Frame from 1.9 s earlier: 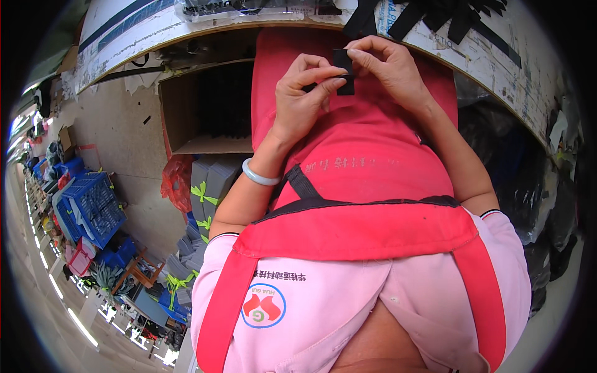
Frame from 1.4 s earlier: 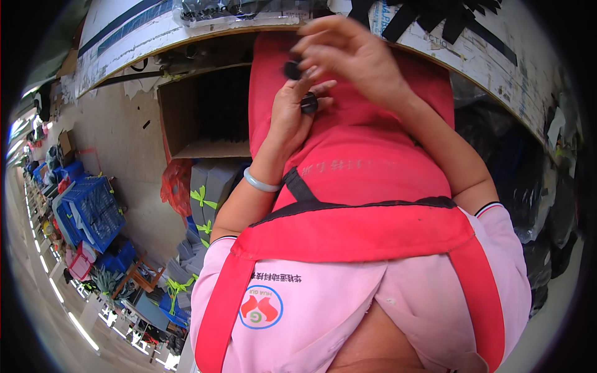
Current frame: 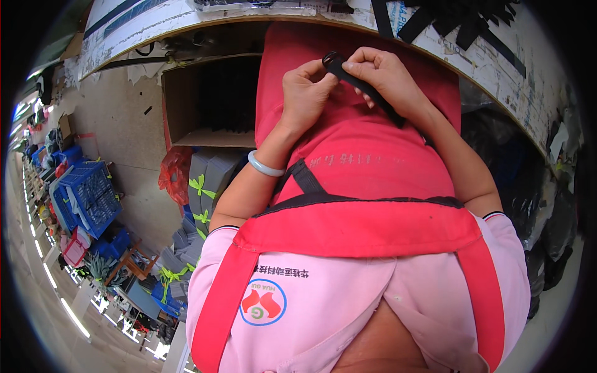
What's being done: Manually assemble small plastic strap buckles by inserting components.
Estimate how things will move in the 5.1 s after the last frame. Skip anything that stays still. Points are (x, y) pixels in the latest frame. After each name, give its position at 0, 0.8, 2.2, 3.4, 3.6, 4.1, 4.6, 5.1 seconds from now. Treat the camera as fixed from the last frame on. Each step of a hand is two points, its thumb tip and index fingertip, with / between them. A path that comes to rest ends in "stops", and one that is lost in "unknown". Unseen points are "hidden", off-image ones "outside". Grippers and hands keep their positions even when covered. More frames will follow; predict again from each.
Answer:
black webbing strap: (369, 90) (366, 89) (351, 84) hidden hidden hidden hidden hidden
black plastic buckle: (331, 61) (340, 56) (353, 71) hidden hidden hidden hidden hidden
black webbing strap: (382, 18) (382, 18) (382, 18) (340, 73) (339, 64) (356, 27) (368, 13) (346, 48)
handful of black plastic buckles: hidden hidden hidden outside outside outside (322, 68) (329, 109)
left hand: (338, 70)/(341, 67) (333, 58)/(342, 60) (343, 81)/(348, 73) outside outside outside (319, 31)/(344, 30) (331, 79)/(347, 84)
right hand: (347, 65)/(349, 73) (350, 59)/(345, 57) (354, 62)/(351, 61) (343, 95)/(339, 92) (347, 79)/(341, 81) (354, 39)/(347, 33) (359, 47)/(354, 32) (356, 76)/(351, 68)

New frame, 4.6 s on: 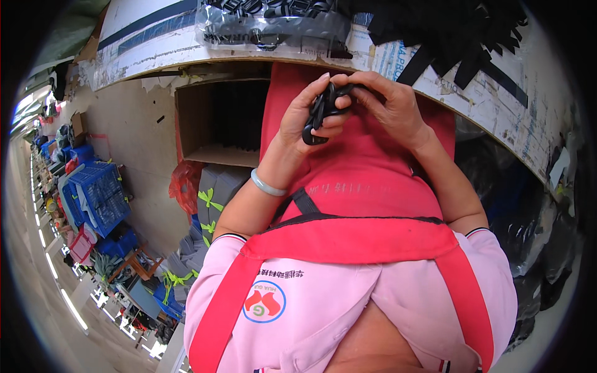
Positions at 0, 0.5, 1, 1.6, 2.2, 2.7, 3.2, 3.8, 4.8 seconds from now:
black webbing strap: (353, 90) (330, 124) (341, 134) (350, 142) (350, 146) (350, 146) hidden hidden (298, 176)
handful of black plastic buckles: (320, 115) (327, 149) (324, 150) (320, 158) (322, 158) (318, 158) (320, 153) (309, 158) (279, 143)
left hand: (319, 76)/(341, 77) (330, 120)/(344, 126) (333, 126)/(343, 132) (333, 137)/(344, 132) (333, 135)/(344, 132) (327, 136)/(339, 132) (321, 127)/(334, 124) (303, 122)/(323, 131) (268, 115)/(280, 115)
right hand: (355, 93)/(351, 79) (352, 120)/(348, 112) (343, 126)/(336, 122) (349, 129)/(354, 125) (377, 91)/(380, 77) (348, 104)/(350, 101) (335, 140)/(332, 143) (317, 157)/(310, 145) (320, 168)/(322, 162)

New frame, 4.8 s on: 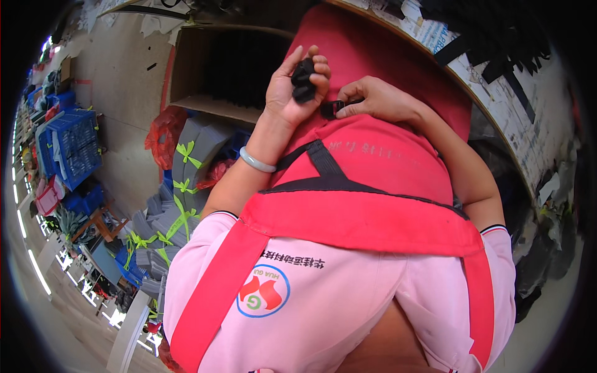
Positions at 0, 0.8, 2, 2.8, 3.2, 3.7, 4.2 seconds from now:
black webbing strap: (331, 109) (399, 83) (393, 82) (400, 53) (396, 57) (393, 66) (395, 67)
handful of black plastic buckles: (303, 80) (337, 79) (353, 63) (350, 55) (349, 59) (345, 78) (356, 85)
black plastic buckle: (340, 107) (367, 79) (380, 49) (376, 41) (384, 49) (385, 82) (394, 94)
left hand: (299, 48)/(314, 50) (360, 80)/(362, 80) (371, 58)/(371, 49) (374, 48)/(373, 44) (374, 58)/(376, 48) (375, 87)/(382, 76) (380, 99)/(392, 90)
right hand: (341, 118)/(342, 114) (378, 83)/(378, 78) (396, 48)/(384, 53) (402, 52)/(397, 46) (392, 55)/(393, 43) (388, 67)/(382, 73) (393, 60)/(386, 52)

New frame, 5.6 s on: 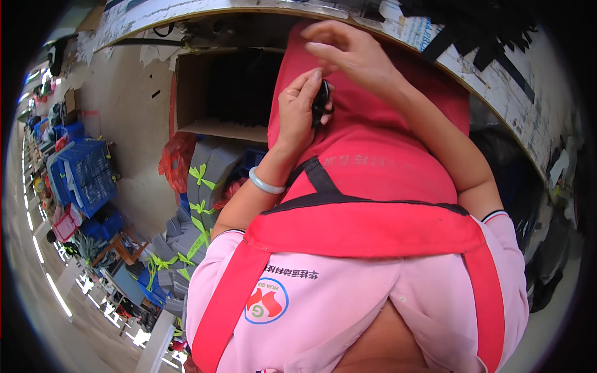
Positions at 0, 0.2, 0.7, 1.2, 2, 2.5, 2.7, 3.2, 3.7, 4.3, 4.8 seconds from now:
handful of black plastic buckles: (321, 101) (327, 96) (338, 114) (348, 108) (357, 64) (356, 75) (356, 79) (351, 65) (348, 84) (343, 105) (349, 100)
black webbing strap: (439, 44) (439, 44) (439, 44) (438, 47) (404, 73) (392, 82) (380, 55) (390, 66) (385, 67) (343, 26) hidden
black plastic buckle: hidden hidden (362, 90) (368, 82) (382, 48) (383, 58) (378, 49) (384, 51) (389, 77) hidden hidden
left hand: (319, 74)/(330, 71) (324, 74)/(333, 66) (353, 84)/(359, 105) (357, 73)/(366, 91) (381, 62)/(382, 57) (371, 63)/(375, 48) (368, 52)/(374, 55) (377, 58)/(378, 50) (372, 80)/(385, 70) (333, 60)/(360, 74) (341, 53)/(370, 75)
right hand: (312, 46)/(308, 38) (330, 84)/(338, 97) (374, 89)/(367, 83) (429, 64)/(432, 52) (401, 56)/(395, 66) (396, 49)/(386, 48) (386, 56)/(385, 50) (394, 62)/(394, 69) (395, 55)/(389, 58) (370, 25)/(363, 14) (361, 92)/(355, 81)

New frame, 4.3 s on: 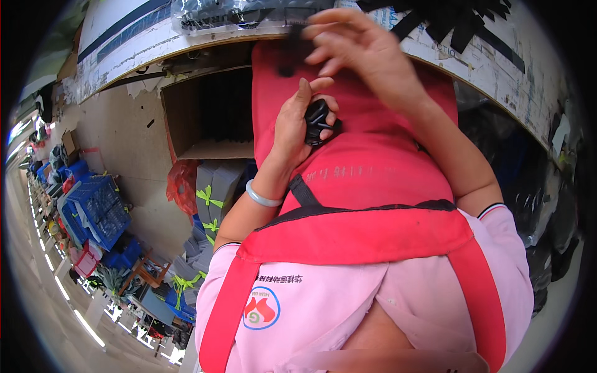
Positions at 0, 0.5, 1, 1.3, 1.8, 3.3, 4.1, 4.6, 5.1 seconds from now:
handful of black plastic buckles: (318, 122) (323, 117) (325, 112) (322, 110) (330, 101) (328, 97) hidden hidden (317, 123)
black webbing strap: (407, 25) (407, 25) (407, 25) (400, 32) (365, 94) (348, 83) (343, 99) (351, 85) hidden
black plastic buckle: hidden hidden (328, 75) (335, 74) (337, 67) (336, 64) (346, 84) (351, 100) hidden
left hand: (299, 79)/(331, 86) (304, 72)/(342, 84) (328, 77)/(339, 76) (327, 74)/(335, 85) (334, 77)/(341, 72) (334, 69)/(336, 62) (336, 89)/(339, 80) (335, 100)/(340, 92) (300, 70)/(333, 83)
right hand: (323, 39)/(315, 27) (333, 106)/(326, 95) (341, 86)/(337, 81) (401, 49)/(401, 31) (356, 75)/(354, 84) (355, 84)/(362, 93) (356, 79)/(353, 89) (361, 65)/(360, 64) (329, 113)/(324, 102)

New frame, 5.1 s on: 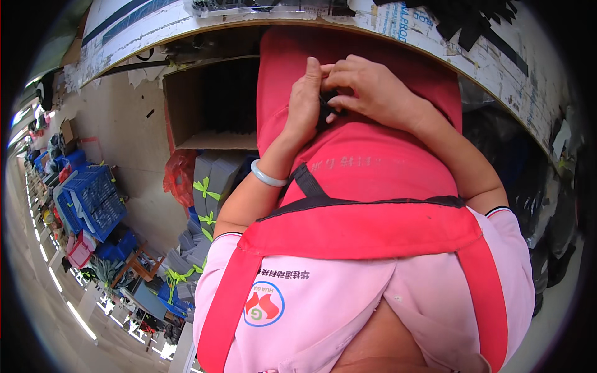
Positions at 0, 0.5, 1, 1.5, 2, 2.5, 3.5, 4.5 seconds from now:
handful of black plastic buckles: (325, 110) (330, 108) (335, 106) (339, 108) (337, 105) (335, 104) (315, 89) (322, 76)
black plastic buckle: hidden (340, 71) (347, 78) (352, 79) (350, 73) (348, 69) (328, 57) (324, 47)
black webbing strap: hidden hidden hidden hidden hidden outside (380, 88) (366, 88)
left hand: (310, 56)/(341, 72) (330, 64)/(351, 79) (346, 75)/(349, 82) (351, 76)/(355, 84) (345, 71)/(352, 76) (344, 67)/(351, 76) (317, 57)/(326, 66) (315, 52)/(329, 51)
right hand: (337, 101)/(332, 90) (347, 76)/(339, 65) (391, 64)/(386, 46) (402, 18)/(408, 4) (425, 18)/(423, 7) outside (365, 61)/(364, 60) (346, 55)/(335, 58)

